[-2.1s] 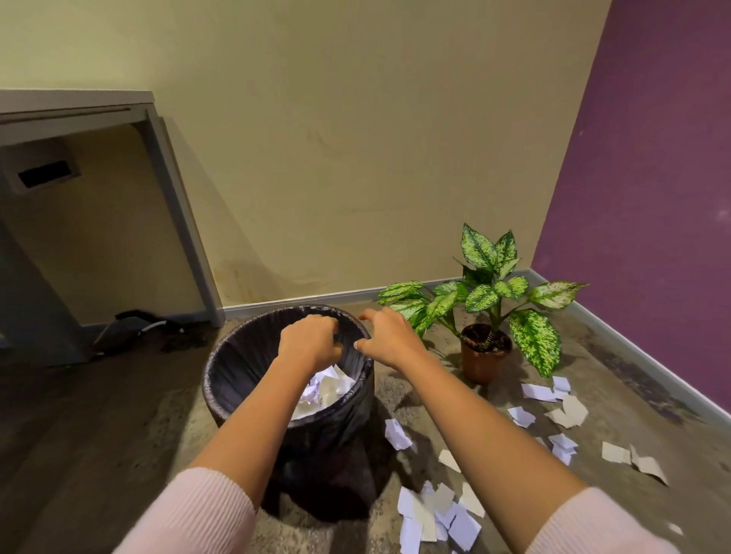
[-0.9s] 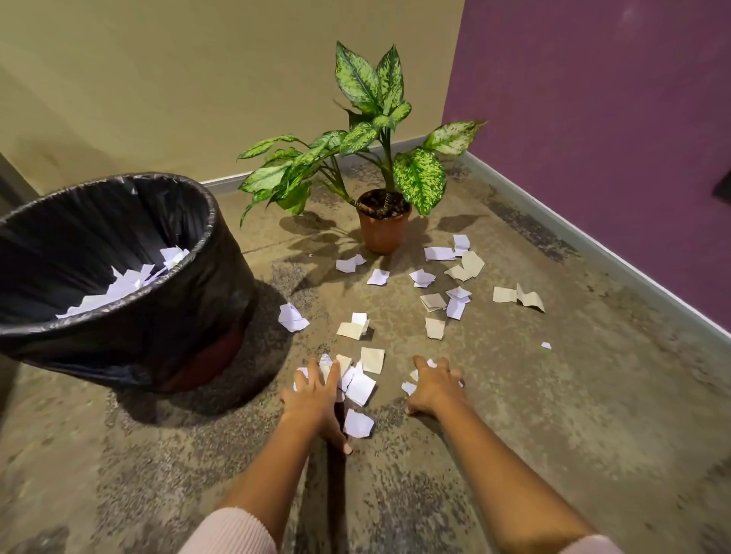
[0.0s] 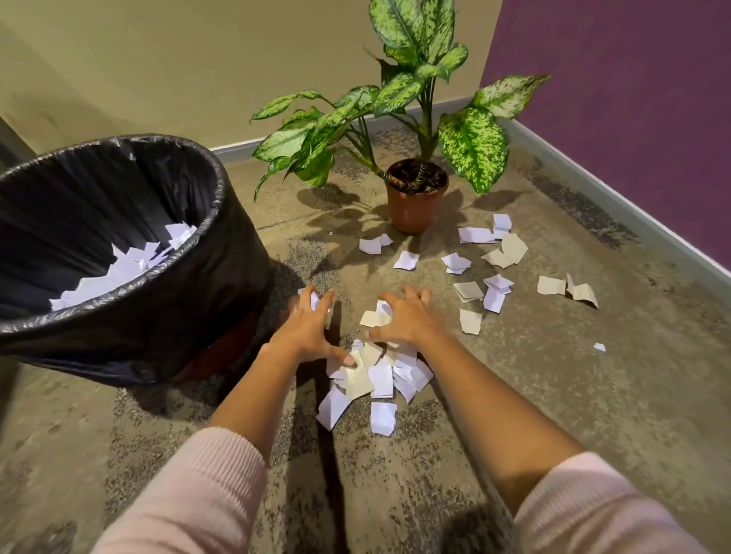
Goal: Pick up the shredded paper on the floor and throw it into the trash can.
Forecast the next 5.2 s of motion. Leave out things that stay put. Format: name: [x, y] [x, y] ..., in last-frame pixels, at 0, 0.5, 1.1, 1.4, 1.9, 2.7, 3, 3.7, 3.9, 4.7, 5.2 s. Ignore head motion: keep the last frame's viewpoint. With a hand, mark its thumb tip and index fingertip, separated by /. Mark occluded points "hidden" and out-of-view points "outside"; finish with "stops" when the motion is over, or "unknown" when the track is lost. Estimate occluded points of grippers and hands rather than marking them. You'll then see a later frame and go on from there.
large bunch of white and beige paper scraps: [371, 377] [368, 379] [364, 383] [356, 375] [363, 377] [362, 377] [360, 377] [364, 378] [364, 380] [375, 402] [383, 382]
left hand: [351, 363]/[331, 289] [354, 335]/[327, 301] [364, 434]/[349, 336] [340, 387]/[326, 297] [342, 385]/[352, 329] [319, 323]/[322, 280] [321, 327]/[328, 299] [374, 414]/[349, 338] [368, 433]/[351, 339] [356, 396]/[364, 385] [356, 388]/[367, 386]
right hand: [366, 335]/[380, 295] [357, 338]/[370, 315] [378, 442]/[372, 346] [386, 431]/[370, 339] [387, 428]/[368, 341] [386, 428]/[369, 342] [387, 428]/[369, 341] [382, 432]/[368, 339] [385, 434]/[364, 344] [400, 400]/[383, 387] [400, 389]/[388, 378]

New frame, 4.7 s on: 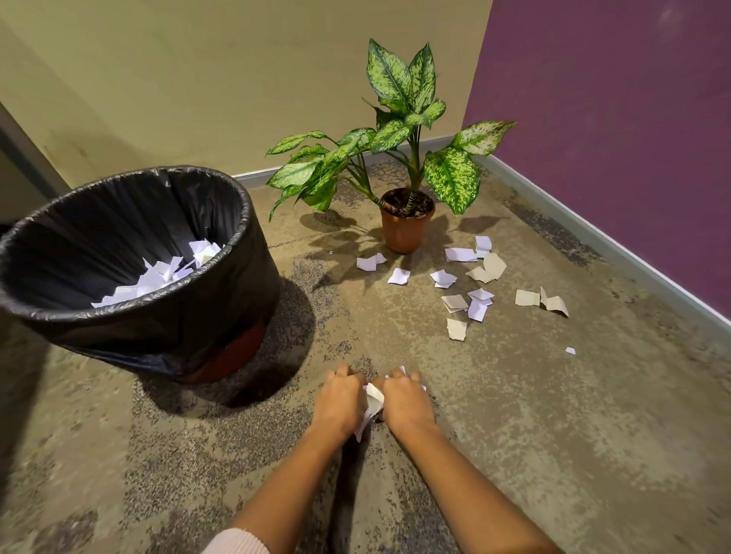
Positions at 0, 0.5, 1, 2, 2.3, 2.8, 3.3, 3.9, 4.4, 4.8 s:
large bunch of white and beige paper scraps: [372, 402] [379, 381] [334, 261] [161, 272] hidden hidden hidden hidden hidden hidden
small bunch of white paper scraps: hidden hidden [352, 416] [352, 416] [352, 416] [352, 416] [359, 414] [380, 395] [385, 389] [388, 388]
small bunch of white and beige paper scraps: hidden [420, 432] [420, 432] [420, 432] [420, 432] [420, 432] [420, 431] [430, 416] [441, 411] [443, 406]
left hand: [355, 394]/[363, 385] [356, 383]/[366, 382] [309, 262]/[313, 253] [151, 227]/[143, 200] [190, 207]/[179, 191] [345, 293]/[344, 271] [358, 437]/[349, 392] [376, 392]/[378, 383] [378, 392]/[377, 377] [389, 381]/[384, 377]
right hand: [395, 396]/[379, 386] [395, 385]/[384, 376] [357, 262]/[343, 256] [182, 200]/[167, 178] [224, 186]/[212, 167] [370, 276]/[358, 263] [427, 430]/[411, 402] [434, 416]/[425, 409] [446, 407]/[440, 406] [447, 404]/[440, 399]

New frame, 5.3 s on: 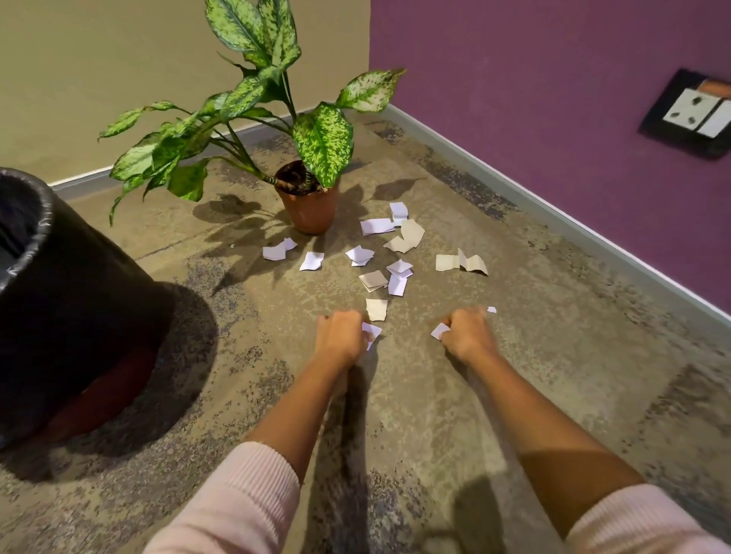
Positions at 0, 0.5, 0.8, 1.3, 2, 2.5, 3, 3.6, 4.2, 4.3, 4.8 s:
small bunch of white paper scraps: [370, 334] [381, 309] [381, 307] [379, 290] [381, 291] [378, 303] [377, 301] [345, 280] [113, 187] [42, 178] outside
small bunch of white and beige paper scraps: [441, 331] [476, 306] [477, 302] [459, 263] [398, 279] [403, 283] [420, 262] [388, 258] [89, 193] [10, 180] outside
left hand: [365, 333]/[364, 330] [380, 309]/[374, 292] [379, 305]/[375, 296] [382, 296]/[376, 279] [381, 294]/[379, 273] [377, 310]/[375, 284] [376, 302]/[377, 289] [349, 279]/[344, 273] [117, 181]/[114, 158] [29, 172]/[23, 142] outside
right hand: [444, 332]/[444, 333] [492, 308]/[487, 303] [486, 301]/[486, 301] [456, 273]/[456, 266] [389, 286]/[389, 273] [410, 274]/[404, 276] [426, 261]/[411, 260] [397, 254]/[380, 256] [184, 194]/[154, 195] [128, 183]/[91, 184] outside

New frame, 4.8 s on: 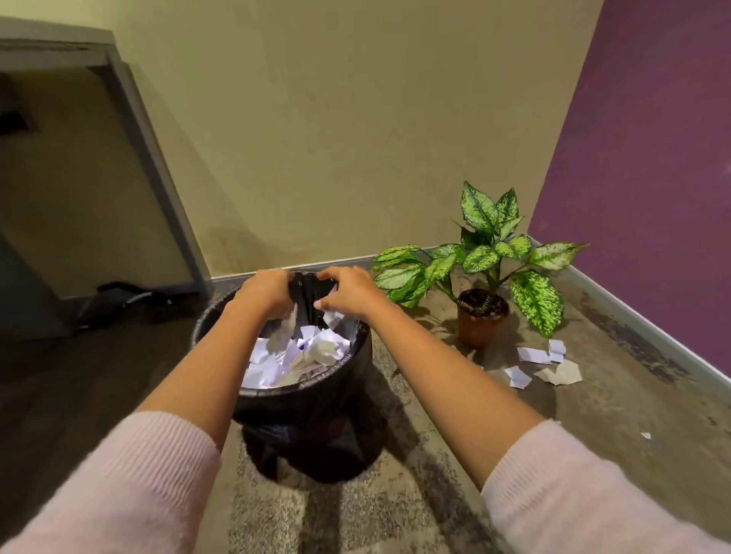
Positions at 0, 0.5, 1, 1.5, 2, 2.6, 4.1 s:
few white paper scraps: [440, 353] [440, 353] [440, 353] [440, 353] [445, 352] [461, 365] [471, 356]
cluster of white and beige paper scraps: [553, 362] [553, 362] [553, 362] [553, 362] [553, 361] [538, 365] [516, 378]
left hand: [283, 310]/[289, 290] [357, 304]/[361, 285] [494, 406]/[490, 381] [497, 409]/[479, 377] [491, 392]/[457, 345] [474, 370]/[467, 362] [467, 364]/[474, 368]
right hand: [317, 305]/[321, 279] [392, 315]/[392, 295] [523, 400]/[513, 386] [543, 410]/[538, 391] [511, 385]/[523, 357] [512, 382]/[519, 349] [522, 387]/[518, 385]

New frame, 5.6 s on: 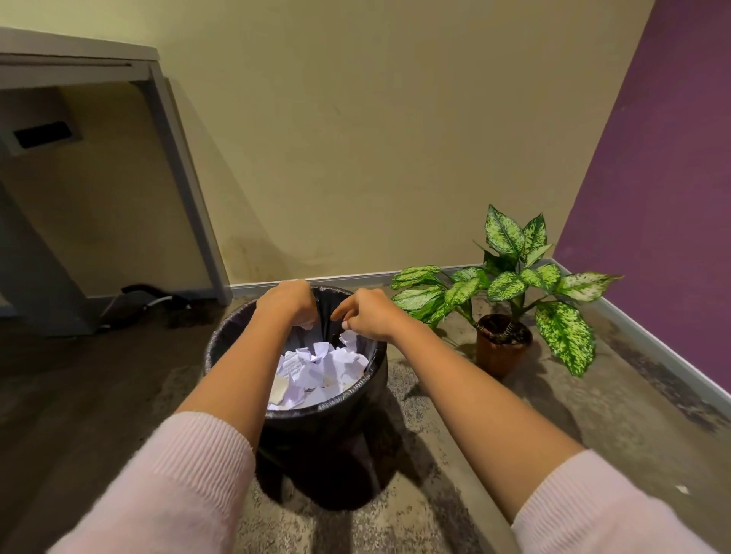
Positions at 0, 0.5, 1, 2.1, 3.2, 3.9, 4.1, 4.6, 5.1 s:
left hand: [306, 327]/[308, 318] [433, 346]/[432, 345] [433, 420]/[435, 416] [420, 359]/[418, 361] [551, 454]/[551, 450] [580, 461]/[582, 459] [576, 459]/[581, 467] [561, 455]/[558, 452] [504, 440]/[508, 435]
right hand: [350, 324]/[334, 319] [455, 353]/[444, 356] [480, 442]/[472, 435] [489, 424]/[489, 412] [610, 484]/[599, 460] [690, 502]/[687, 494] [692, 499]/[688, 496] [698, 504]/[700, 493] [594, 475]/[603, 477]

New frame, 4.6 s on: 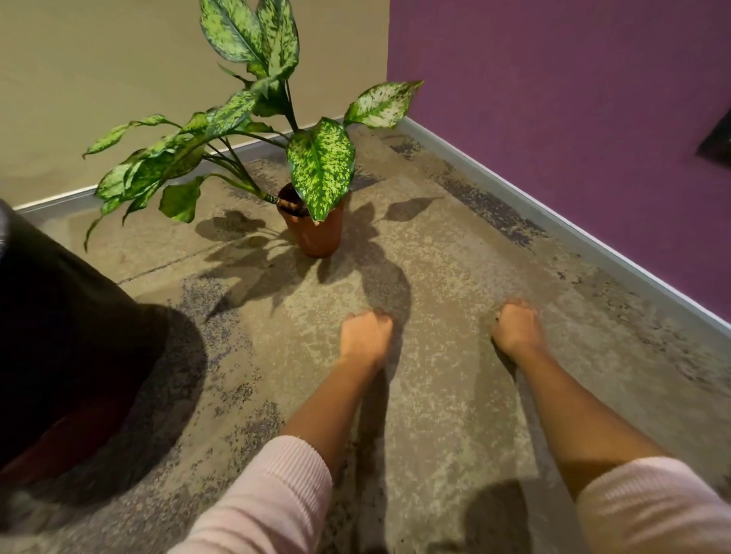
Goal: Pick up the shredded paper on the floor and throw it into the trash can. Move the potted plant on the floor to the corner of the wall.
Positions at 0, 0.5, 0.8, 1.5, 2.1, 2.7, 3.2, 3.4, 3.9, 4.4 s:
left hand: [383, 319]/[383, 316] [303, 330]/[310, 321] [224, 303]/[227, 293] outside outside outside outside [10, 34]/outside [253, 94]/[226, 120] [249, 196]/[246, 207]
right hand: [510, 317]/[513, 305] [407, 330]/[418, 328] [293, 298]/[284, 291] outside outside outside [30, 75]/[105, 42] outside [431, 25]/[425, 44] [409, 111]/[404, 119]

